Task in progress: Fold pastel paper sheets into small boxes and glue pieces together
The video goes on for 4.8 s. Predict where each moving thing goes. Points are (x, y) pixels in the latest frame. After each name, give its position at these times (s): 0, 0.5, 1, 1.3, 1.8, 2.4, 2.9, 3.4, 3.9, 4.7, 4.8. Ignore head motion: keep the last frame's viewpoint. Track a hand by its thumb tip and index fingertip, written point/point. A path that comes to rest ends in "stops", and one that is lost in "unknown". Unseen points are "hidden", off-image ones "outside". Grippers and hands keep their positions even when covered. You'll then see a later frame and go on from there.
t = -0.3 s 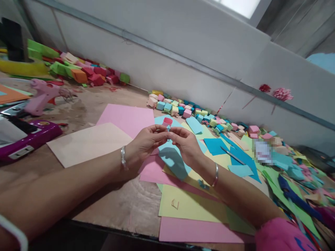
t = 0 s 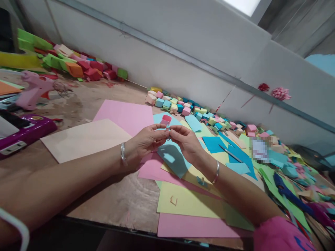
tiny folded blue paper piece: (168, 130) (180, 128) (181, 125) (186, 125) hidden hidden hidden hidden hidden hidden (179, 133)
left hand: (172, 132)/(169, 127) (169, 141)/(168, 134) (177, 139)/(172, 131) (175, 136)/(177, 128) (176, 135)/(178, 128) (175, 136)/(179, 128) (177, 136)/(180, 129) (178, 137)/(181, 129) stops
right hand: (170, 132)/(171, 129) (180, 126)/(180, 125) (184, 124)/(180, 121) (188, 126)/(184, 122) (183, 128)/(179, 125) (187, 131)/(181, 121) (188, 127)/(182, 128) (186, 128)/(181, 129) stops

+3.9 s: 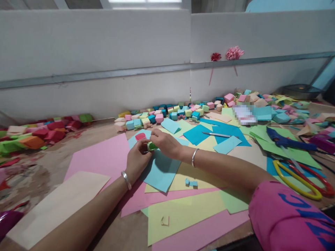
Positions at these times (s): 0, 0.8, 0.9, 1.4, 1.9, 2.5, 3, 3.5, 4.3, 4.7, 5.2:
right hand: (156, 140)/(153, 143) (155, 141)/(151, 144) (155, 141)/(151, 143) (151, 143)/(151, 146) (154, 144)/(152, 148) (158, 142)/(154, 142) (150, 145)/(153, 148) (156, 145)/(155, 150) (158, 144)/(152, 139) (158, 149)/(151, 138) (159, 147)/(147, 140)

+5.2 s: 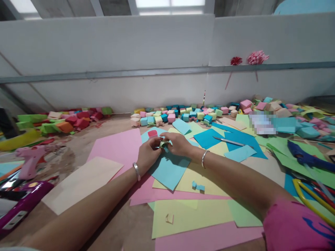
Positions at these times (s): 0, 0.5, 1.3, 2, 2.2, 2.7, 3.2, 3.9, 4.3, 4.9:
blue glue gun: (302, 155) (302, 155) (302, 155) (302, 155) (302, 155) (309, 152) outside (197, 149) (198, 152) (196, 153)
small green paper box: (164, 144) (164, 141) (166, 144) (176, 151) (174, 148) (175, 148) (173, 150) (169, 153) stops
tiny folded blue paper piece: (166, 140) (165, 147) hidden hidden hidden (170, 146) (173, 145) (172, 150) (172, 151) (173, 152)
left hand: (165, 149)/(164, 140) (163, 147)/(161, 137) (165, 148)/(166, 138) (175, 153)/(173, 148) (173, 152)/(177, 140) (173, 148)/(173, 145) (174, 148)/(172, 145) (169, 152)/(169, 151) (171, 152)/(171, 151) (172, 153)/(171, 153)
right hand: (170, 145)/(160, 137) (176, 139)/(168, 135) (169, 144)/(163, 134) (240, 102)/(230, 102) (308, 119)/(295, 118) (327, 164)/(310, 146) outside/(330, 115) (201, 158)/(199, 158) (203, 160)/(204, 165) (200, 161)/(207, 167)

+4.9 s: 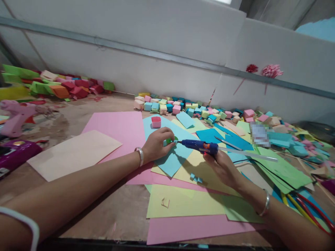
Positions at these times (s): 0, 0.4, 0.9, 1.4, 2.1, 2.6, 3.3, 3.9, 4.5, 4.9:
blue glue gun: (200, 146) (200, 146) (200, 146) (200, 147) (200, 147) (313, 148) (296, 173) stops
small green paper box: (169, 142) (169, 143) (170, 141) (170, 140) (170, 140) (176, 138) (172, 136) (177, 137) (181, 142) (179, 140)
small pink paper box: (156, 122) (156, 122) (156, 122) (156, 122) (156, 122) (156, 122) (156, 122) (155, 122) (167, 132) (165, 134)
tiny folded blue paper piece: (175, 142) (175, 142) (176, 140) (176, 141) (175, 140) (179, 137) (174, 134) (177, 135) (180, 137) (177, 135)
left hand: (175, 142)/(174, 142) (175, 143)/(175, 143) (175, 142)/(174, 141) (175, 142)/(175, 142) (175, 142)/(174, 142) (179, 139)/(177, 136) (174, 136)/(169, 124) (157, 130)/(157, 124) (168, 135)/(166, 129) (169, 137)/(166, 128)
right hand: (203, 154)/(208, 161) (202, 154)/(205, 161) (204, 153)/(205, 158) (203, 154)/(202, 157) (204, 153)/(204, 155) (313, 156)/(303, 145) (181, 140)/(179, 129) (181, 137)/(178, 135) (182, 141)/(182, 139) (180, 138)/(179, 137)

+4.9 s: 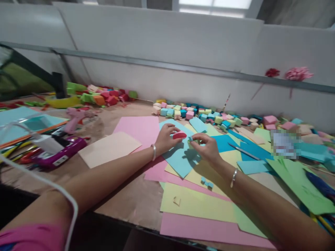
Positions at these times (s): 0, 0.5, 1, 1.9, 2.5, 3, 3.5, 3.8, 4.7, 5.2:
left hand: (182, 140)/(180, 132) (185, 147)/(185, 133) (183, 143)/(187, 136) (184, 142)/(187, 135) (184, 144)/(189, 136) (181, 144)/(188, 137) (183, 142)/(190, 137) (182, 142)/(188, 135) (181, 144)/(189, 136) (182, 143)/(185, 135)
right hand: (192, 141)/(192, 140) (191, 141)/(190, 144) (190, 144)/(188, 144) (191, 142)/(187, 145) (192, 142)/(188, 137) (190, 144)/(184, 137) (188, 143)/(183, 139) (188, 148)/(186, 139) stops

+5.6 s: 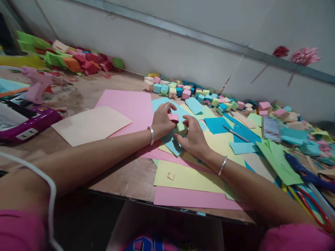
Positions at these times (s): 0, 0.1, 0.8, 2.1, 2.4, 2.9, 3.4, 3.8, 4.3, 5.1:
small green paper box: (181, 128) (180, 127) (191, 119) (186, 118) (184, 118) (185, 118) (183, 118) (183, 117) (188, 115) (198, 129)
small pink paper box: (173, 118) (173, 117) (181, 115) (179, 117) (178, 117) (179, 117) (178, 117) (179, 116) (187, 119) (199, 128)
left hand: (172, 121)/(176, 112) (171, 120)/(175, 112) (179, 123)/(184, 108) (181, 124)/(184, 109) (180, 124)/(182, 108) (180, 127)/(185, 111) (179, 127)/(184, 107) (184, 126)/(187, 108) (192, 122)/(187, 117) (191, 155)/(216, 155)
right hand: (177, 134)/(181, 119) (178, 133)/(181, 119) (191, 124)/(189, 115) (188, 120)/(189, 113) (189, 125)/(184, 110) (186, 124)/(183, 111) (183, 123)/(182, 115) (189, 118)/(184, 118) (329, 120)/(317, 120) (312, 179)/(306, 163)

